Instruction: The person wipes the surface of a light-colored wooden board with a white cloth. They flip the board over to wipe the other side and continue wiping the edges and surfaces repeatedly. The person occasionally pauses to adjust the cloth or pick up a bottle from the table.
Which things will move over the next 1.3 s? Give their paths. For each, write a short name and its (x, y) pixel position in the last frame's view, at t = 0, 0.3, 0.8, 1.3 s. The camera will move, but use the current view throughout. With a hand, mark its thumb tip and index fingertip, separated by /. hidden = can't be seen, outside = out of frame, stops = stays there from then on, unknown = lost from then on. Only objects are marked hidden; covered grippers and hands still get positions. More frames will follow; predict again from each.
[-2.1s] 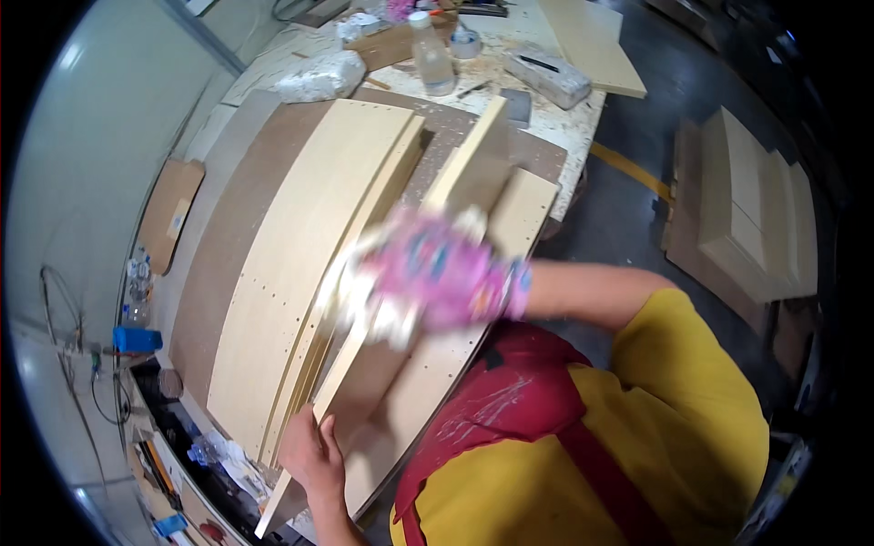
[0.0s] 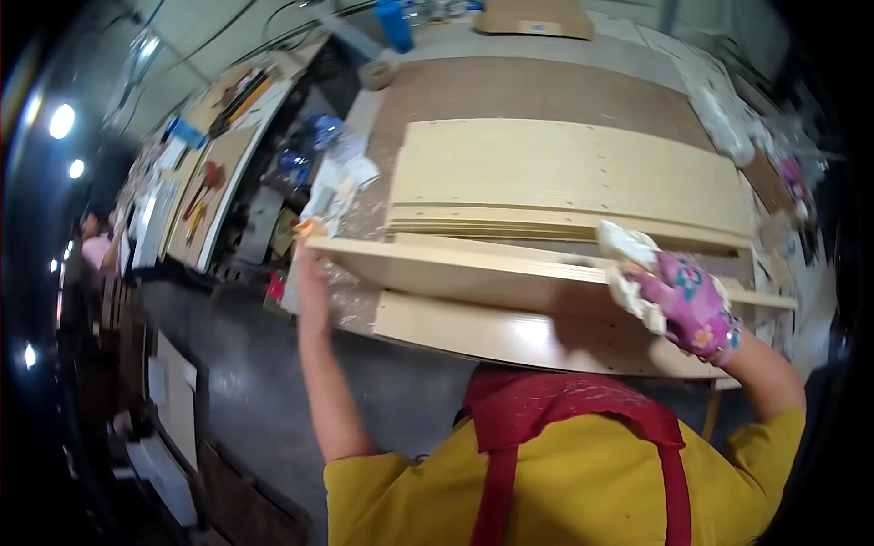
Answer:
white cloth: (630, 273) (430, 258) (522, 250) (659, 271)
long light-colored wooden board: (539, 281) (465, 280) (493, 272) (611, 289)
left hand: (314, 273)/(299, 249) (362, 263)/(345, 244) (355, 260)/(340, 241) (498, 270)/(466, 196)
right hand: (645, 313)/(625, 280) (458, 287)/(416, 253) (553, 268)/(519, 239) (655, 305)/(643, 276)

